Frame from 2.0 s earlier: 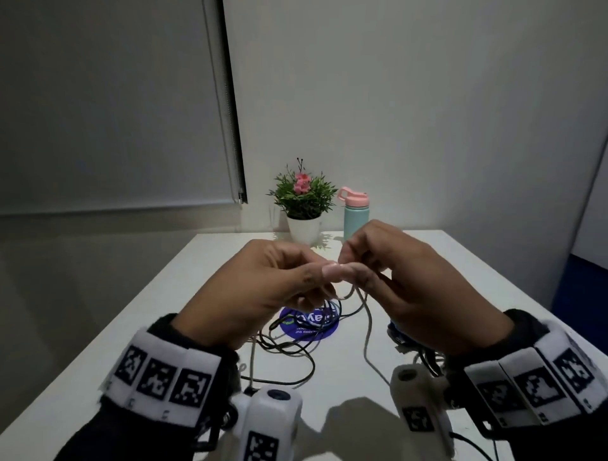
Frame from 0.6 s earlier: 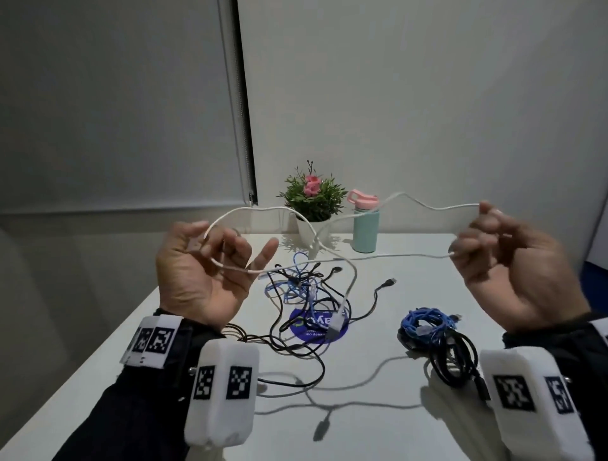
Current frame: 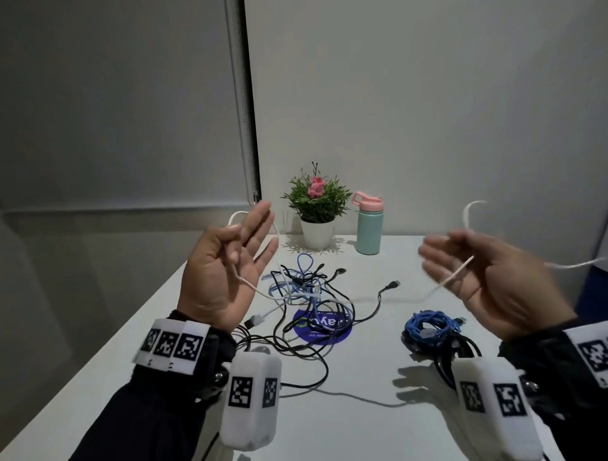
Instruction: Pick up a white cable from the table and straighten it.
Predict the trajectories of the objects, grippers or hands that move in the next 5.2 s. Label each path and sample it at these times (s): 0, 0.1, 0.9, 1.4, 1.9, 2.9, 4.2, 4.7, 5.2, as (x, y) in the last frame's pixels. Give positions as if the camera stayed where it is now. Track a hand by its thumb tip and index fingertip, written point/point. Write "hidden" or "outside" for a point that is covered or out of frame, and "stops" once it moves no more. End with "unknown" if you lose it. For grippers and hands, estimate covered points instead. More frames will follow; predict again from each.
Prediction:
white USB cable: (342, 298) (337, 327) (368, 311) (368, 355) (338, 309) (371, 293) (339, 303) (350, 316) (372, 302)
left hand: (237, 228)/(226, 257) (252, 231)/(243, 263) (304, 242)/(289, 231) (375, 291)/(348, 335) (304, 231)/(327, 215) (353, 261)/(373, 297) (344, 261)/(328, 329) (347, 259)/(336, 319) (366, 281)/(374, 297)
right hand: (459, 230)/(444, 236) (424, 250)/(407, 275) (386, 257)/(381, 272) (391, 256)/(427, 271) (338, 331)/(353, 351) (383, 267)/(376, 292) (342, 310)/(346, 279) (351, 301)/(339, 286) (379, 275)/(378, 279)

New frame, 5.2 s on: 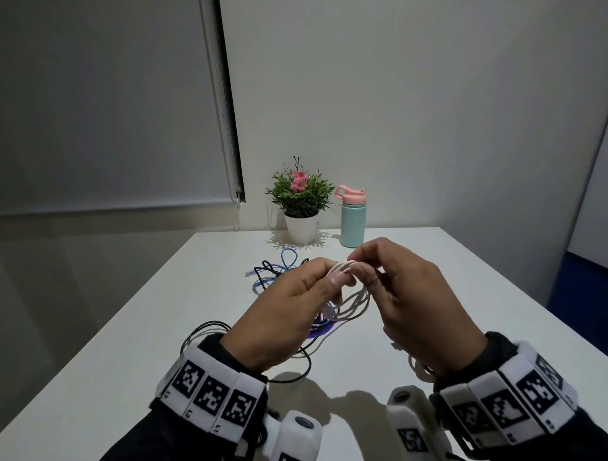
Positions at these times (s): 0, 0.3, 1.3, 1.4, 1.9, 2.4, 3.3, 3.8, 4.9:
white USB cable: (348, 293) (342, 296) (346, 289) (346, 290) (334, 278) (336, 283) (343, 299) (350, 300) (352, 302)
left hand: (341, 272)/(350, 288) (324, 268)/(343, 287) (342, 273)/(340, 282) (342, 274)/(342, 280) (321, 264)/(322, 282) (321, 259)/(321, 281) (323, 290)/(323, 298) (345, 294)/(357, 275) (338, 272)/(339, 291)
right hand: (354, 266)/(353, 269) (353, 269)/(353, 273) (347, 277)/(363, 308) (349, 278)/(365, 308) (326, 299)/(319, 284) (364, 251)/(378, 278) (357, 259)/(352, 276) (355, 274)/(362, 292) (358, 272)/(370, 301)

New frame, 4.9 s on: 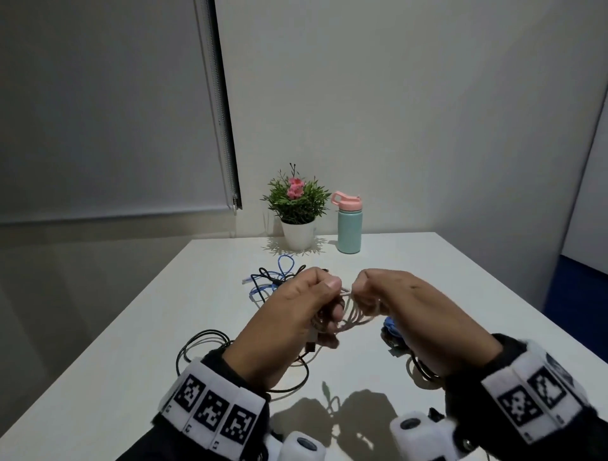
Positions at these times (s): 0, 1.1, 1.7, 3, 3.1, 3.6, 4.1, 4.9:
white USB cable: (350, 310) (337, 309) (330, 319) (345, 312) (344, 311) (326, 292) (326, 309) (335, 305)
left hand: (335, 279)/(336, 299) (323, 287)/(318, 303) (324, 265)/(319, 292) (345, 293)/(342, 289) (344, 291)/(343, 293) (328, 283)/(335, 289) (316, 271)/(314, 295) (321, 264)/(327, 289)
right hand: (355, 280)/(367, 309) (348, 278)/(347, 286) (334, 296)/(343, 315) (339, 291)/(347, 316) (341, 292)/(343, 307) (329, 304)/(326, 301) (345, 291)/(350, 307) (347, 294)/(336, 282)

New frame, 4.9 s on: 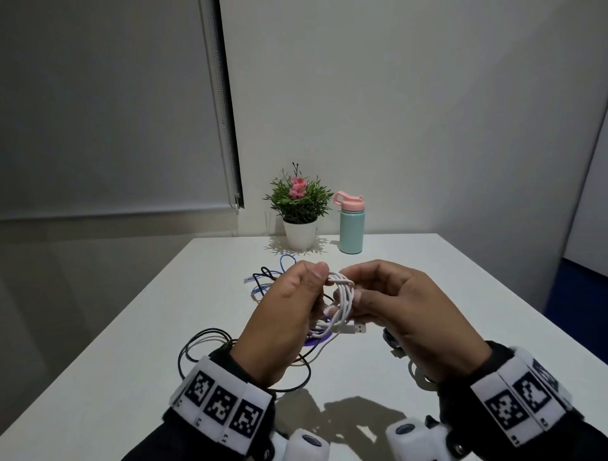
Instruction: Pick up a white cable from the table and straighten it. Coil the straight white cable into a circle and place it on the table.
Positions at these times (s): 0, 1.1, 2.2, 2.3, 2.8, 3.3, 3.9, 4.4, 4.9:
white USB cable: (339, 304) (407, 302) hidden hidden hidden (405, 343) stops
black USB cable: (205, 342) (205, 342) (127, 367) (125, 330) (402, 386) outside outside (384, 447) outside
left hand: (325, 263)/(331, 289) (310, 412)/(311, 419) (275, 405)/(285, 394) (277, 395)/(282, 383) (274, 332)/(300, 357) (347, 380)/(351, 357) (294, 355)/(284, 367) (258, 350)/(261, 340) (318, 356)/(299, 378)
right hand: (351, 293)/(340, 282) (422, 292)/(410, 291) (217, 322)/(219, 320) (229, 281)/(233, 282) (380, 345)/(376, 337) (352, 394)/(366, 383) (389, 342)/(392, 375) (375, 355)/(346, 350) (354, 377)/(351, 380)

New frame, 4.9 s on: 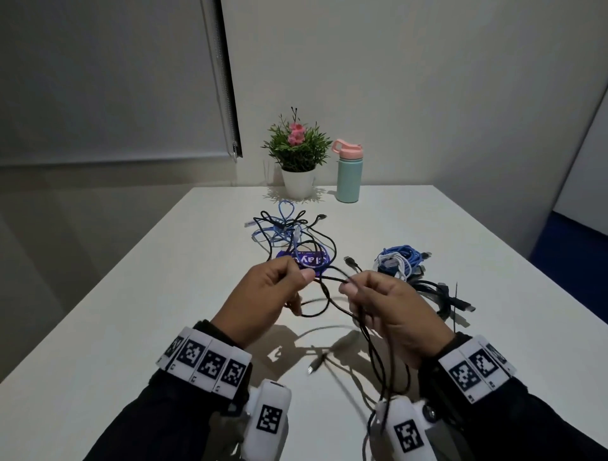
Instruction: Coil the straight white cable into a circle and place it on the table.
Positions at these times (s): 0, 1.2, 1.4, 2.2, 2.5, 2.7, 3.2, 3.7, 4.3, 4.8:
black USB cable: (351, 304) (317, 206) (312, 212) (310, 198) (321, 149) (306, 142) (299, 147) (314, 177) (361, 151) (380, 216)
left hand: (313, 273)/(296, 292) (314, 203)/(287, 179) (294, 183)/(268, 176) (225, 143)/(218, 191) (221, 142)/(212, 190) (171, 124)/(188, 188) (159, 125)/(179, 190) (183, 178)/(165, 219) (316, 233)/(311, 236) (277, 226)/(275, 242)
right hand: (344, 291)/(341, 293) (343, 146)/(326, 150) (349, 148)/(330, 158) (389, 160)/(378, 173) (412, 142)/(421, 168) (417, 139)/(406, 171) (423, 134)/(408, 175) (426, 141)/(442, 164) (463, 126)/(413, 165) (574, 66)/(508, 133)

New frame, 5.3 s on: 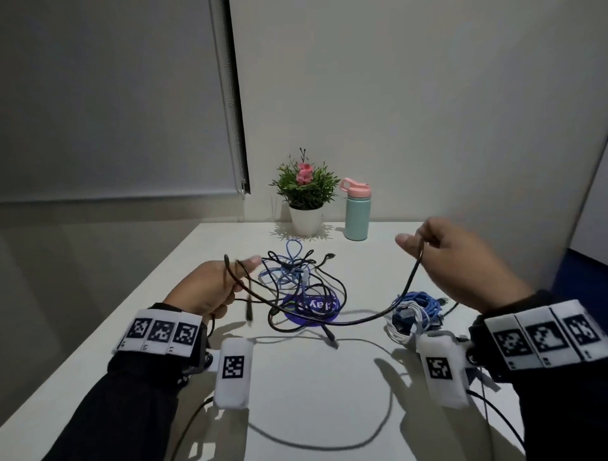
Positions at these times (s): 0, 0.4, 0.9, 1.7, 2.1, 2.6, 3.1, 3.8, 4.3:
black USB cable: (342, 321) (323, 297) (348, 190) (329, 236) (348, 187) (304, 273) (323, 291) (323, 289) (326, 265)
left hand: (260, 257)/(250, 277) (239, 234)/(251, 247) (277, 247)/(280, 261) (308, 254)/(312, 267) (315, 260)/(301, 300) (228, 211)/(247, 198) (332, 254)/(363, 264) (340, 259)/(376, 253) (315, 258)/(343, 280)
right hand: (398, 234)/(422, 254) (398, 260)/(383, 218) (432, 179)/(411, 185) (350, 242)/(336, 254) (408, 205)/(393, 227) (323, 301)/(330, 312) (351, 251)/(340, 270) (343, 261)/(340, 282) (387, 215)/(374, 227)

